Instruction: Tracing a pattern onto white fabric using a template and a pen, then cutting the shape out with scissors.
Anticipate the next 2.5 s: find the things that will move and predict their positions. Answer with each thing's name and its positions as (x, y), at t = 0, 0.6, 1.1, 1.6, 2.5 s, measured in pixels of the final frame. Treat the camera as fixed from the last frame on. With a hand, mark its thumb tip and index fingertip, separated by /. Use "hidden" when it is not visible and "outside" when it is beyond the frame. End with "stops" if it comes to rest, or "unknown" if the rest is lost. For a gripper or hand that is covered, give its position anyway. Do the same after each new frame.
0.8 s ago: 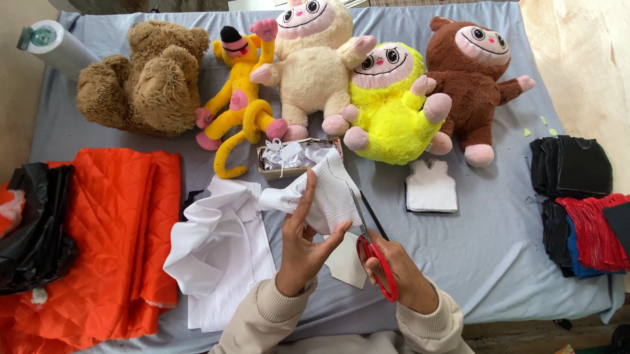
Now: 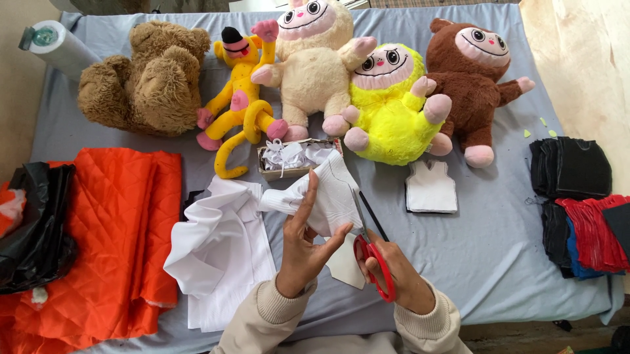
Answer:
left hand: (351, 225)/(312, 175) (354, 229)/(317, 178) (354, 229)/(315, 178) (338, 211)/(311, 177) (348, 219)/(320, 181)
right hand: (370, 262)/(342, 232) (370, 259)/(348, 247) (367, 257)/(355, 255) (365, 265)/(341, 249) (368, 263)/(344, 250)

